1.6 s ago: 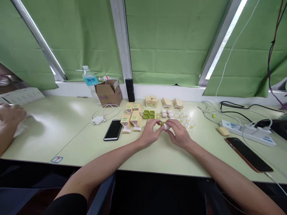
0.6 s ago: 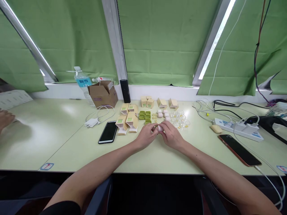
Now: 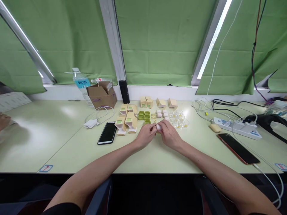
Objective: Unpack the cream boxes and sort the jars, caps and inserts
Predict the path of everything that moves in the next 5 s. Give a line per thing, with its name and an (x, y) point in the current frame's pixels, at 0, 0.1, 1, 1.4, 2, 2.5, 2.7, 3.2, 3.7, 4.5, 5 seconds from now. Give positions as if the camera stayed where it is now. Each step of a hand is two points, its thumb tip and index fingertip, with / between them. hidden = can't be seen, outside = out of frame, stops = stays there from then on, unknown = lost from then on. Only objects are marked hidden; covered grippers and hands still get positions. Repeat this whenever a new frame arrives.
pale pink insert: (159, 127) (160, 127) (157, 125) (160, 128) (161, 126) (162, 125) (162, 125) (166, 120) (165, 118) hidden hidden
green square cap: hidden hidden (154, 125) (156, 128) (157, 127) (157, 126) (157, 126) (156, 126) (149, 119) stops
left hand: (156, 127)/(160, 132) (156, 127)/(159, 129) (157, 130)/(157, 121) (159, 132)/(159, 125) (159, 132)/(159, 124) (159, 131)/(159, 123) (159, 131)/(159, 123) (157, 130)/(156, 123) (151, 123)/(148, 116) stops
right hand: (159, 129)/(156, 127) (160, 129)/(157, 125) (159, 131)/(158, 121) (160, 130)/(157, 124) (160, 129)/(159, 124) (161, 128)/(160, 124) (161, 127)/(160, 124) (168, 120)/(166, 119) (164, 120)/(165, 116) (161, 120)/(161, 119) (162, 121)/(161, 119)

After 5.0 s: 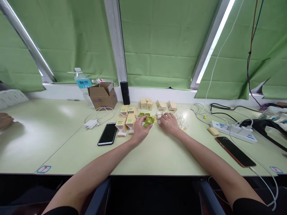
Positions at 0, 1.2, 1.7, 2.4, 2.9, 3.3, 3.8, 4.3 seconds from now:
green square cap: (149, 120) (157, 125) (161, 125) (159, 127) (159, 128) (159, 126) (158, 127) (158, 128)
left hand: (151, 124)/(148, 117) (157, 130)/(158, 118) (155, 126)/(155, 123) (155, 127)/(154, 129) (154, 128)/(154, 130) (155, 126)/(155, 123) (159, 131)/(159, 122) (159, 133)/(159, 125)
right hand: (162, 123)/(161, 121) (159, 130)/(157, 120) (160, 131)/(160, 122) (157, 133)/(159, 124) (157, 134)/(158, 125) (158, 131)/(159, 122) (159, 131)/(158, 125) (160, 129)/(158, 129)

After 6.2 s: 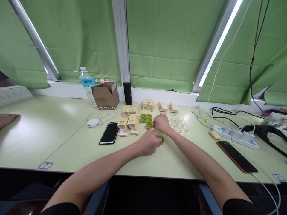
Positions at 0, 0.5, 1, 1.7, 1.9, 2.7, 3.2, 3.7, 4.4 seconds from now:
green square cap: (161, 140) hidden hidden hidden hidden (142, 126) stops
beige cream box: (152, 107) (152, 107) (152, 107) (152, 107) (152, 107) (152, 107) (152, 107) (152, 107) (158, 114)
left hand: (160, 143)/(157, 145) (145, 123)/(146, 126) (142, 127)/(141, 130) (140, 128)/(140, 131) (141, 129)/(141, 132) (154, 135)/(152, 138) (157, 141)/(157, 141) stops
right hand: (156, 125)/(155, 126) (164, 127)/(162, 129) (160, 134)/(160, 137) (160, 135)/(160, 138) (160, 135)/(160, 138) (162, 130)/(161, 133) (163, 108)/(161, 106) (154, 107)/(155, 102) (159, 115)/(161, 105)

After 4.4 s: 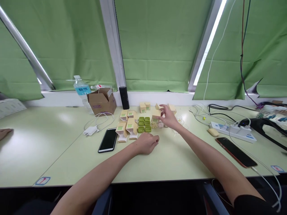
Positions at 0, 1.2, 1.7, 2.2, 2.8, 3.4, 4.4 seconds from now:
beige cream box: (156, 116) (157, 136) (158, 136) (157, 136) (158, 137) (159, 132) (159, 133)
left hand: (156, 142)/(156, 144) (148, 134)/(152, 126) (159, 142)/(156, 133) (158, 142)/(159, 133) (158, 143)/(160, 134) (156, 139)/(157, 129) (157, 140)/(161, 127)
right hand: (157, 117)/(159, 106) (166, 138)/(161, 129) (166, 136)/(162, 128) (162, 136)/(160, 127) (163, 136)/(161, 126) (171, 128)/(167, 123) (167, 136)/(167, 141)

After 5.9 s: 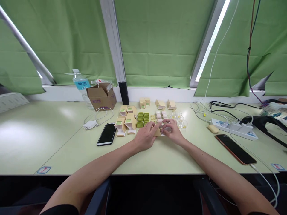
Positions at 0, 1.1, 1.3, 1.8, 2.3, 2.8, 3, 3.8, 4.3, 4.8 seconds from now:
beige cream box: (157, 129) (150, 117) (153, 117) (162, 122) (163, 120) (162, 122) (163, 121) (161, 123) (161, 125) (155, 118)
left hand: (155, 136)/(161, 124) (148, 119)/(145, 112) (148, 119)/(148, 114) (154, 122)/(155, 119) (157, 129)/(154, 118) (158, 132)/(154, 119) (158, 134)/(156, 120) (160, 133)/(158, 120) (159, 129)/(158, 126) (153, 120)/(149, 126)
right hand: (160, 129)/(162, 131) (159, 130)/(161, 131) (162, 127)/(161, 125) (166, 126)/(161, 121) (166, 125)/(163, 118) (164, 126)/(162, 120) (166, 122)/(164, 120) (163, 125)/(163, 121) (163, 124)/(165, 120) (163, 125)/(166, 118)

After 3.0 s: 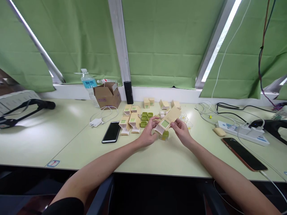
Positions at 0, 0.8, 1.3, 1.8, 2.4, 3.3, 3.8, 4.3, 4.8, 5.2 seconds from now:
beige cream box: (168, 121) (166, 123) (166, 125) (159, 118) (151, 112) (152, 109) (163, 102) (162, 103) (167, 103) (167, 105)
left hand: (162, 134)/(160, 120) (164, 133)/(162, 121) (163, 130)/(162, 126) (157, 120)/(152, 125) (152, 114)/(150, 121) (150, 113)/(150, 118) (150, 115)/(149, 115) (151, 116)/(150, 116) stops
right hand: (171, 123)/(168, 120) (167, 125)/(167, 121) (167, 125)/(169, 121) (167, 125)/(170, 118) (168, 128)/(159, 126) (160, 121)/(156, 120) (168, 104)/(166, 103) (162, 108)/(164, 106) (162, 109)/(164, 108) (171, 103)/(168, 103)

